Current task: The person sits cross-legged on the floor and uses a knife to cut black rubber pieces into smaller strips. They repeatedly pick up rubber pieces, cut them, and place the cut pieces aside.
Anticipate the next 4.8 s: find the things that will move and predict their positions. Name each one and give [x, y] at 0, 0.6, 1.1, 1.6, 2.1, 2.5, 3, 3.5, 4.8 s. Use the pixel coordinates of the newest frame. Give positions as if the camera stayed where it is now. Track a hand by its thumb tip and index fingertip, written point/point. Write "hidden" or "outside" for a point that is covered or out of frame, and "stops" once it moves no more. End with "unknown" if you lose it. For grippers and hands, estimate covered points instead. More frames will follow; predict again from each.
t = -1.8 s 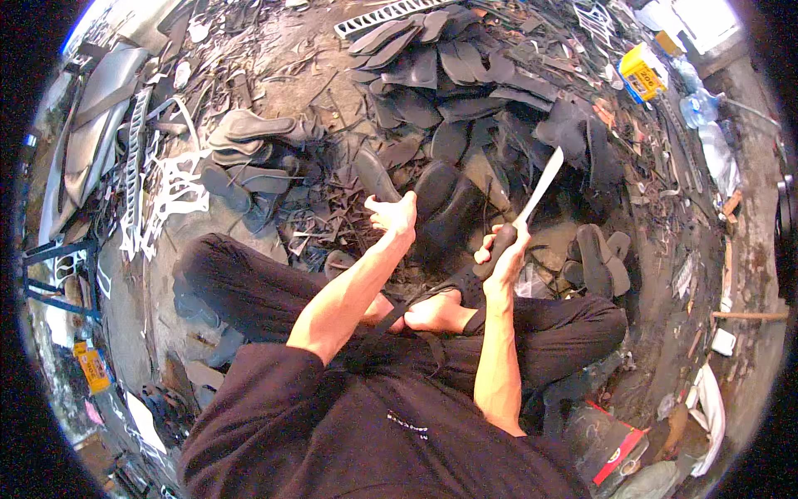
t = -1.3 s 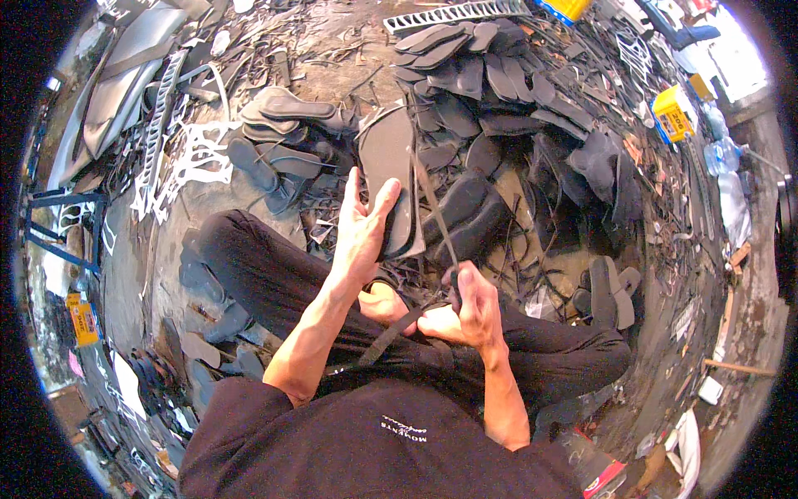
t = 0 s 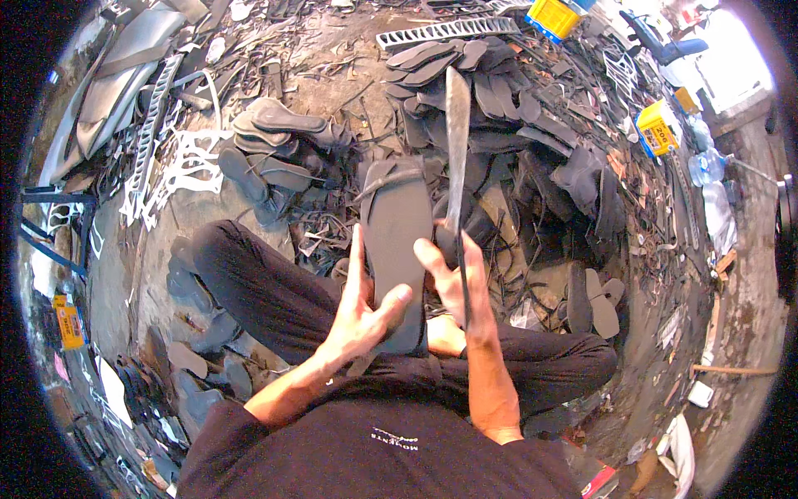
long knife with black handle: [456, 168] [435, 242] [411, 235] [446, 198] [348, 278] [334, 270] [317, 207] [355, 251] [391, 175]
black rubber sole: [398, 249] [388, 293] [354, 275] [355, 270] [267, 230] [267, 242] [292, 270] [335, 304] [262, 198]
left hand: [405, 279]/[367, 222] [407, 244]/[405, 244] [387, 258]/[383, 236] [341, 238]/[339, 237] [286, 238]/[294, 239] [292, 261]/[297, 260] [315, 301]/[326, 298] [313, 240]/[332, 246] [283, 226]/[287, 221]
right hand: [421, 239]/[424, 227] [441, 260]/[436, 271] [448, 286]/[446, 306] [467, 241]/[441, 273] [379, 298]/[384, 307] [354, 291]/[364, 300] [308, 199]/[315, 212] [381, 314]/[379, 305] [429, 213]/[418, 251]

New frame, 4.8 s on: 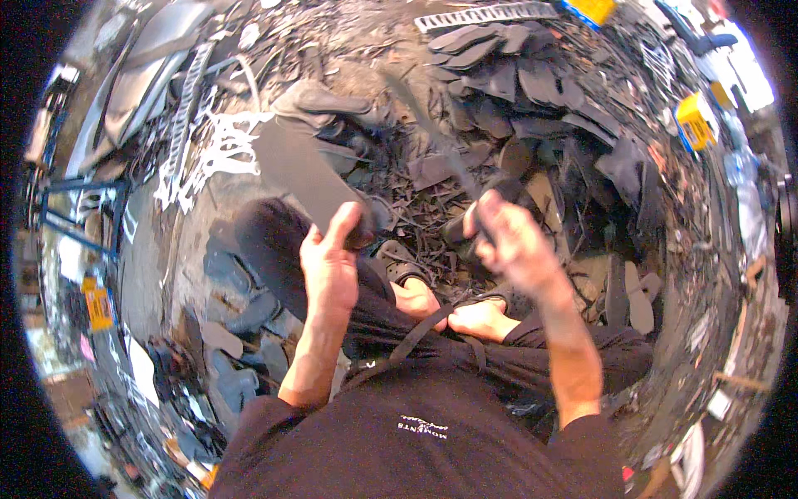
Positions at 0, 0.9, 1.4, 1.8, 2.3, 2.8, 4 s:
long knife with black handle: [449, 156] [360, 221] [546, 204] [637, 314] [588, 236] [492, 192] hidden
black rubber sole: [312, 178] [322, 225] [485, 238] hidden hidden hidden hidden
black rubber sole: [498, 236] [498, 236] [507, 230] [513, 226] [513, 232] [363, 195] [301, 230]
black rubber sole: [478, 209] [478, 209] [489, 205] [496, 203] [521, 216] [410, 154] [343, 180]
left hand: [333, 206]/[337, 201] [332, 258]/[354, 253] [442, 281]/[457, 298] [484, 228]/[467, 207] [464, 225]/[482, 210] [334, 224]/[323, 214] [321, 233]/[325, 235]
right hand: [488, 195]/[473, 233] [378, 223]/[377, 240] [501, 249]/[506, 247] [627, 288]/[622, 287] [587, 248]/[556, 246] [427, 235]/[427, 249] [381, 266]/[375, 243]

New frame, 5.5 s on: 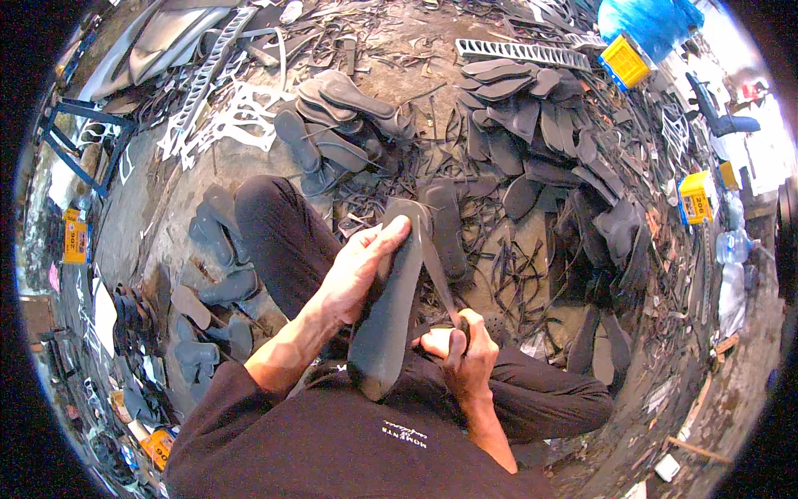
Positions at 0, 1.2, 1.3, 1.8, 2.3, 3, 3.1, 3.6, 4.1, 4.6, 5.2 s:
long knife with black handle: [439, 274] [404, 275] [405, 274] [360, 252] [391, 263] [431, 277] [427, 291] [457, 216] [433, 240] [468, 210] [361, 216]
black rubber sole: [390, 299] [335, 203] [336, 206] [326, 232] [365, 242] [390, 299] [391, 309] [395, 297] [426, 336] [306, 182] [329, 225]
left hand: [400, 222]/[418, 238] [359, 216]/[368, 219] [359, 223]/[369, 223] [347, 274]/[361, 270] [379, 305]/[394, 298] [387, 217]/[392, 224] [399, 227]/[401, 235] [442, 262]/[437, 241] [477, 333]/[475, 312] [339, 192]/[330, 186] [352, 250]/[351, 243]
right hand: [451, 321]/[461, 309] [424, 322]/[428, 313] [423, 321]/[429, 312] [398, 290]/[403, 304] [399, 186]/[389, 206] [448, 327]/[439, 326] [443, 342]/[439, 340] [507, 261]/[493, 289] [491, 273]/[493, 305] [489, 256]/[467, 288] [384, 241]/[384, 253]

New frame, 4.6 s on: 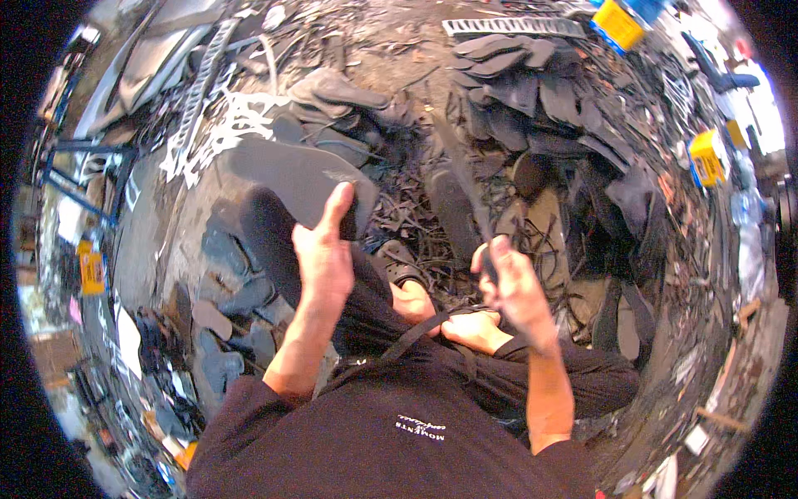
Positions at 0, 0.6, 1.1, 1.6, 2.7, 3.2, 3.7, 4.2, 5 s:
long knife with black handle: [470, 193] [362, 212] [531, 237] [630, 478] [476, 249] [486, 282] [537, 150] [497, 249] [483, 247]
black rubber sole: [303, 185] [332, 224] [473, 283] [608, 445] hidden hidden hidden hidden hidden
black rubber sole: [451, 212] [451, 212] [451, 212] [451, 212] [472, 216] [445, 199] [490, 260] [444, 259] [429, 274]
left hand: [337, 191]/[328, 185] [356, 247]/[357, 239] [448, 256]/[443, 198] [473, 228]/[423, 213] [477, 211]/[472, 216] [451, 182]/[453, 190] [493, 267]/[482, 253] [447, 179]/[451, 191] [472, 283]/[460, 263]
right hand: [497, 238]/[479, 273] [388, 234]/[391, 246] [500, 286]/[501, 280] [619, 454]/[612, 455] [506, 293]/[498, 291] [519, 293]/[501, 293] [528, 220]/[522, 229] [487, 292]/[480, 287] [513, 290]/[499, 311]

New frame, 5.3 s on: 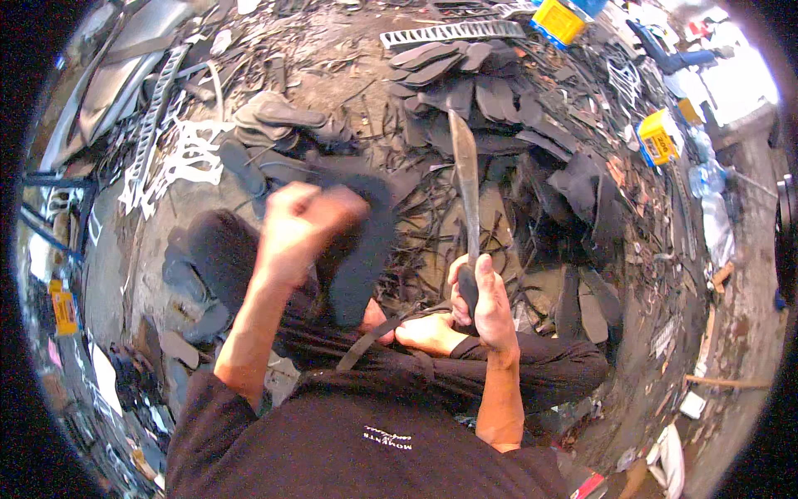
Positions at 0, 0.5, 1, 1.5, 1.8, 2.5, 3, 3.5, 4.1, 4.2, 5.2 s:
long knife with black handle: [469, 197] [413, 245] [443, 237] [456, 214] [478, 168] [443, 270] [416, 247] [444, 180] [344, 271] [329, 269] [453, 247]
black rubber sole: [355, 249] [339, 167] [393, 202] [411, 242] [417, 248] [387, 303] [409, 337] [285, 172] [271, 230] [271, 241] [449, 208]
left hand: [334, 215]/[334, 206] [357, 183]/[353, 178] [411, 260]/[405, 245] [419, 303]/[423, 272] [422, 317]/[424, 287] [402, 240]/[418, 254] [442, 312]/[451, 302] [299, 211]/[304, 207] [281, 235]/[300, 237] [287, 248]/[300, 251] [420, 230]/[405, 209]
right hand: [480, 254]/[450, 284] [425, 283]/[423, 291] [455, 270]/[446, 296] [458, 244]/[454, 255] [465, 243]/[452, 239] [464, 314]/[461, 310] [480, 279]/[488, 301] [461, 231]/[438, 267] [367, 303]/[374, 304] [350, 289]/[360, 299] [446, 280]/[461, 255]

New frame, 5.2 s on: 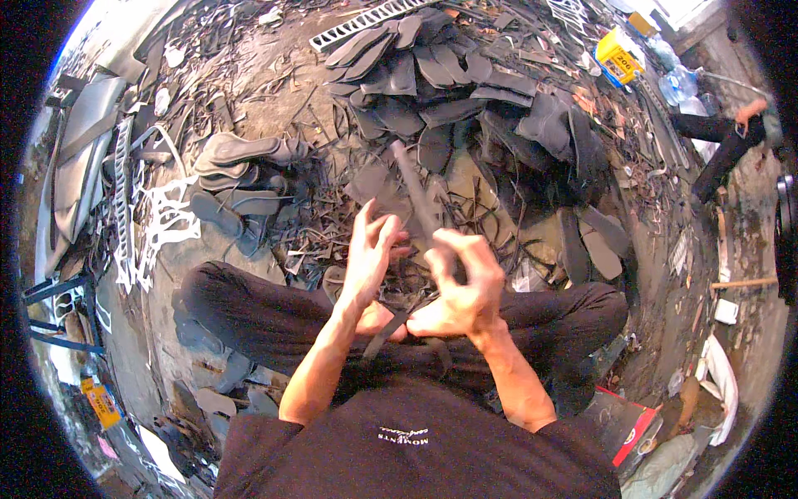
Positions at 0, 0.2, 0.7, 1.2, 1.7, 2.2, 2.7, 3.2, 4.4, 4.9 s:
long knife with black handle: [430, 231] [432, 263] [604, 271] [622, 377] [603, 182] [570, 146] [441, 127] [497, 141] [400, 206] [331, 262]
black rubber sole: [414, 193] [409, 204] [564, 223] hidden hidden hidden hidden hidden hidden hidden
black rubber double-sole sheet: hidden hidden hidden hidden hidden [575, 138] [466, 119] [464, 134] [369, 198] [265, 236]
left hand: [395, 222]/[377, 204] [410, 231]/[404, 197] [426, 236]/[439, 230] [407, 241]/[415, 242] [343, 234]/[355, 235] [329, 247]/[342, 248] [354, 239]/[364, 239] [358, 242]/[367, 239] [367, 211]/[348, 205] [239, 262]/[240, 259]
right hand: [433, 266]/[440, 237] [425, 285]/[431, 266] [557, 288]/[554, 294] [615, 353]/[609, 351] [588, 193]/[608, 186] [559, 178]/[583, 154] [457, 159]/[465, 139] [475, 167]/[506, 155] [393, 210]/[401, 201] [367, 315]/[368, 294]

